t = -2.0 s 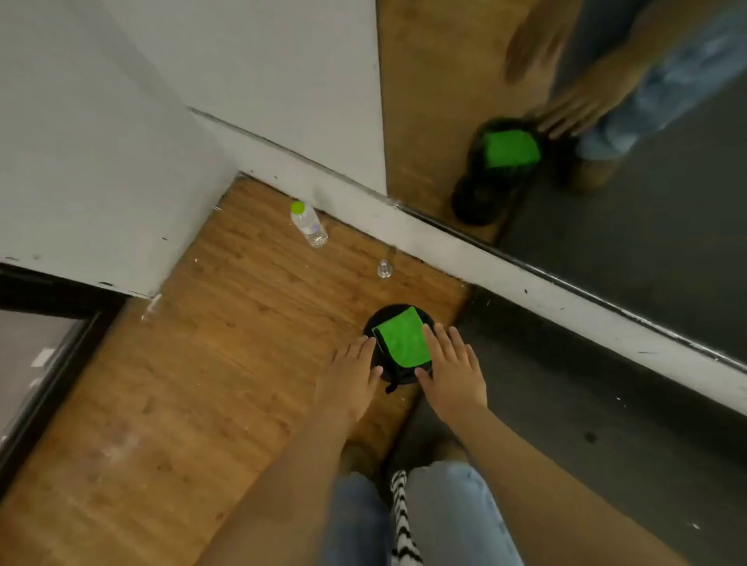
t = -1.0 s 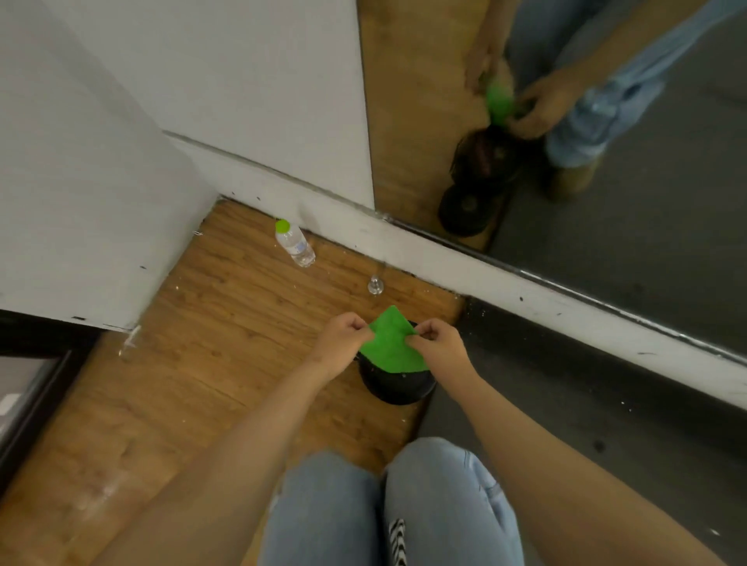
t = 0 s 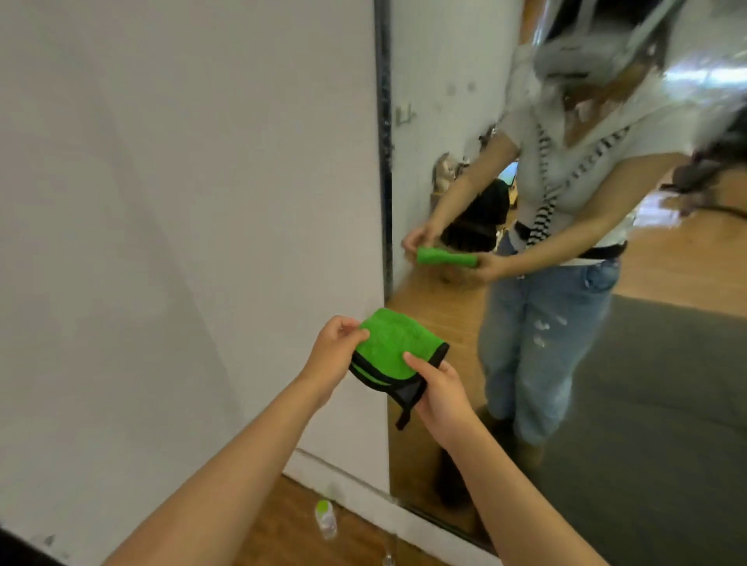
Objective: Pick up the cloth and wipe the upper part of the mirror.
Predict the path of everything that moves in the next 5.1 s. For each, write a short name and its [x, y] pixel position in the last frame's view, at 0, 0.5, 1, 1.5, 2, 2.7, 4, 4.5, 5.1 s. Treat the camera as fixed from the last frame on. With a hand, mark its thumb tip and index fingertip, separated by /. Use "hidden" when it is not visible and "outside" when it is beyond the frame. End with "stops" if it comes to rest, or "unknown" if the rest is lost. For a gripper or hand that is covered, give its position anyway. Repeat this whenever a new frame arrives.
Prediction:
green cloth with black trim: [397, 349] [437, 102] outside outside outside outside outside outside outside
left hand: [365, 332]/[362, 332] [441, 56]/[446, 97] outside outside outside outside outside outside outside
right hand: [400, 358]/[395, 345] [408, 165]/[435, 89] outside outside outside outside unknown

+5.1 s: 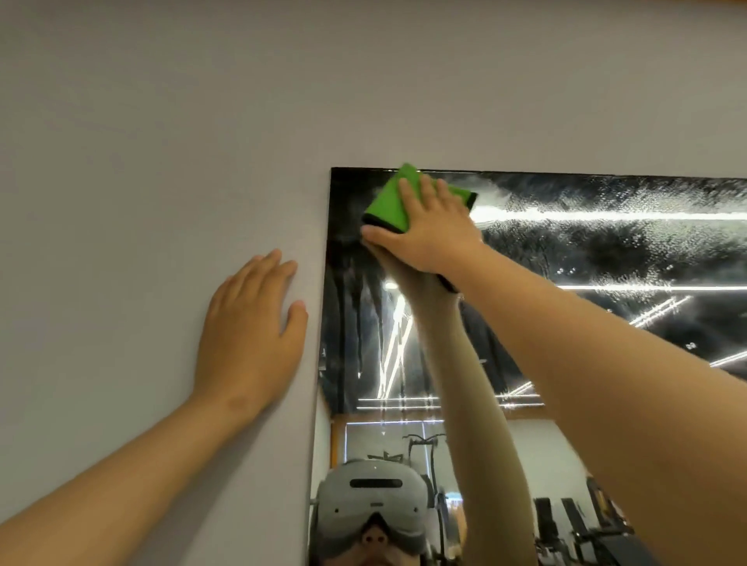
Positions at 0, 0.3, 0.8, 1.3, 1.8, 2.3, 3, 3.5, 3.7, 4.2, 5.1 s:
green cloth with black trim: [416, 208] [429, 222] [391, 272] [450, 260] [443, 256] [476, 242] [422, 252] [424, 242] [497, 224] [536, 251] [565, 239]
left hand: [293, 295]/[288, 256] [292, 293]/[287, 254] [303, 293]/[287, 263] [355, 288]/[334, 250] [359, 286]/[335, 248] [365, 293]/[339, 250] [358, 290]/[337, 248] [353, 290]/[336, 247] [359, 291]/[339, 250] [365, 299]/[339, 255] [534, 270]/[506, 232]
right hand: [364, 228]/[402, 175] [386, 238]/[407, 192] [337, 306]/[380, 238] [397, 290]/[426, 233] [372, 273]/[410, 214] [429, 244]/[437, 205] [402, 266]/[376, 229] [402, 245]/[385, 205] [472, 226]/[462, 187] [514, 258]/[494, 216] [539, 244]/[526, 203]

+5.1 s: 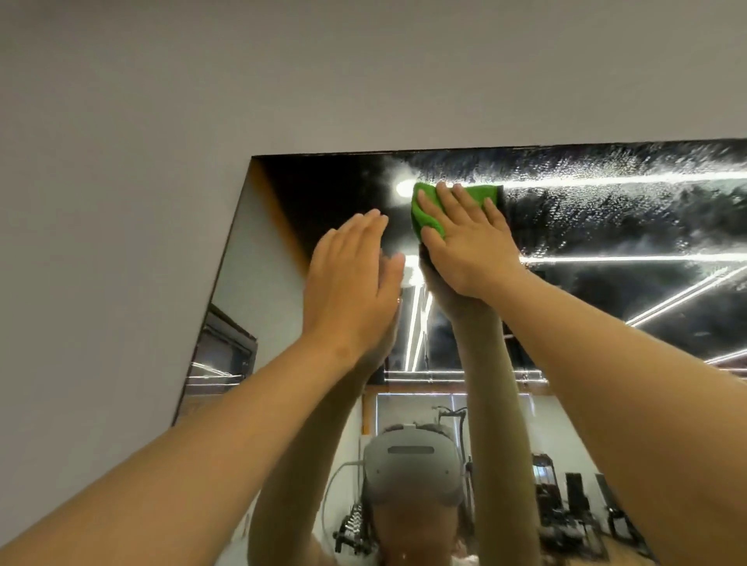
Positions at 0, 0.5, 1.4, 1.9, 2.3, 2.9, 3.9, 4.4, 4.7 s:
green cloth with black trim: [456, 217] [498, 192] [397, 184] [400, 188] [495, 174] [515, 172] [400, 199] [539, 195] [570, 204]
left hand: [393, 250]/[379, 214] [392, 271]/[370, 239] [392, 273]/[374, 239] [384, 271]/[369, 240] [385, 273]/[368, 241] [382, 275]/[367, 242] [376, 270]/[368, 235] [381, 277]/[366, 245] [384, 274]/[366, 245]
right hand: [427, 223]/[421, 182] [475, 193]/[468, 159] [373, 187]/[360, 161] [370, 194]/[360, 163] [461, 172]/[462, 140] [480, 173]/[477, 140] [379, 207]/[361, 178] [497, 215]/[506, 166] [536, 206]/[533, 171]

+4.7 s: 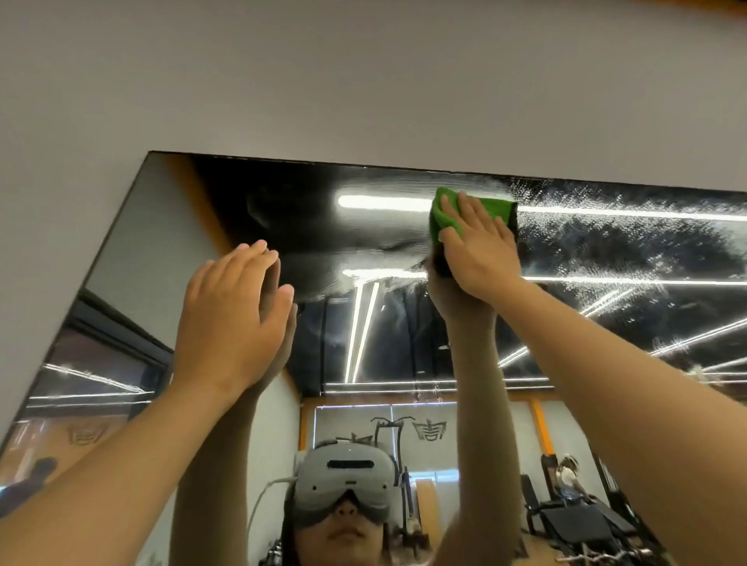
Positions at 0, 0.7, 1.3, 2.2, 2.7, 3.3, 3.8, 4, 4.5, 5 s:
green cloth with black trim: [473, 226] [407, 250] [343, 277] [541, 250] [559, 227] [561, 202] [538, 194] [465, 186] [472, 188] [578, 197]
left hand: [285, 286]/[272, 254] [285, 285]/[272, 252] [265, 286]/[263, 243] [471, 281]/[444, 241] [485, 275]/[462, 239] [484, 283]/[456, 244] [483, 281]/[450, 243] [493, 279]/[450, 243] [493, 278]/[450, 246] [478, 290]/[448, 259]
right hand: [442, 226]/[442, 192] [379, 256]/[371, 214] [331, 304]/[307, 260] [521, 255]/[503, 218] [546, 235]/[523, 199] [540, 202]/[537, 170] [516, 192]/[509, 163] [440, 188]/[434, 155] [447, 189]/[438, 158] [553, 191]/[550, 163]

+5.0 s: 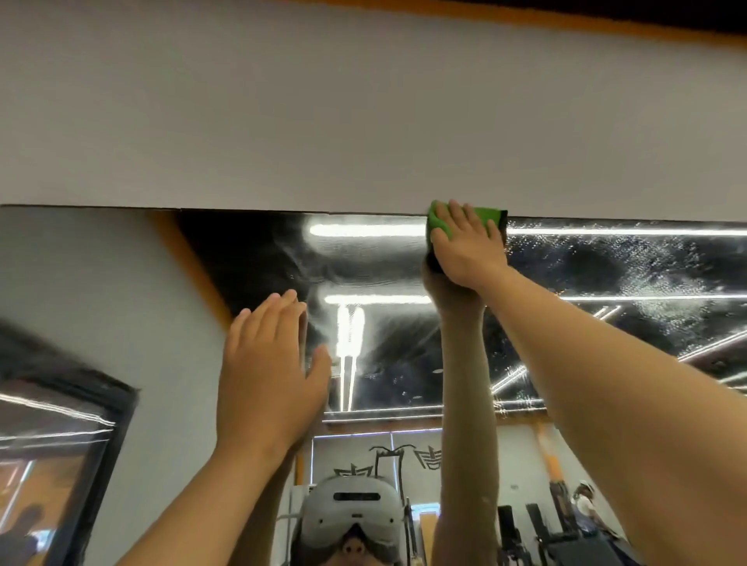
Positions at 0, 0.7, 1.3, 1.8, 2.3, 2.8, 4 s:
green cloth with black trim: [466, 233] [467, 252] [469, 298] [426, 306] [394, 288] [380, 282] [665, 304]
left hand: [322, 344]/[303, 308] [323, 343]/[303, 310] [321, 345]/[301, 309] [320, 346]/[302, 308] [323, 343]/[304, 310] [309, 337]/[303, 311] [536, 344]/[497, 309]
right hand: [437, 229]/[438, 199] [449, 260]/[432, 224] [466, 319]/[434, 276] [423, 335]/[389, 292] [376, 309]/[352, 263] [347, 286]/[342, 246] [673, 325]/[618, 280]

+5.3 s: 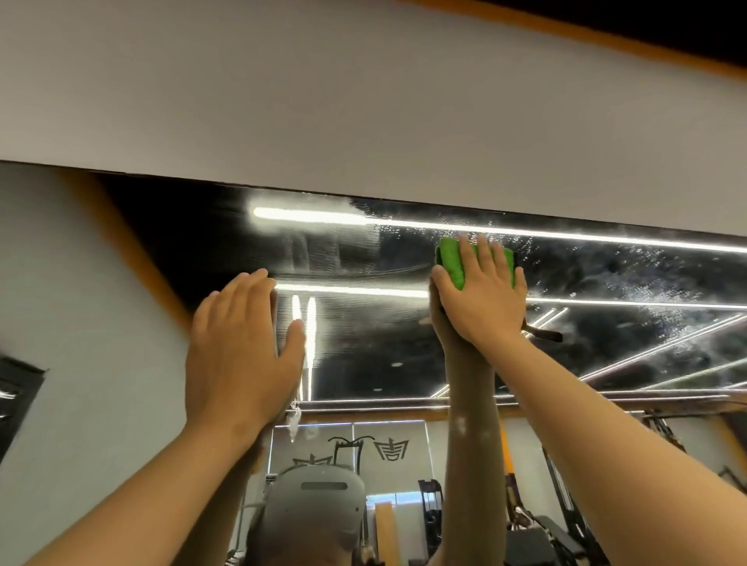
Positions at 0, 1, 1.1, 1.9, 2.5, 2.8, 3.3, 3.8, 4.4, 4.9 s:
green cloth with black trim: [476, 270] [350, 255] [388, 252] [404, 220] [349, 226] [394, 267] [401, 284] [439, 289] [538, 269] [461, 261]
left hand: [295, 320]/[273, 286] [292, 321]/[272, 288] [290, 319]/[271, 288] [291, 323]/[274, 293] [293, 320]/[278, 296] [290, 321]/[275, 292] [292, 317]/[271, 276] [328, 319]/[293, 279] [477, 315]/[434, 268] [434, 300]/[401, 269]
right hand: [441, 266]/[464, 233] [330, 254]/[320, 222] [371, 252]/[361, 221] [375, 210]/[382, 183] [319, 224]/[316, 195] [371, 267]/[366, 235] [372, 279]/[365, 246] [415, 305]/[394, 265] [519, 271]/[504, 240] [443, 265]/[426, 231]

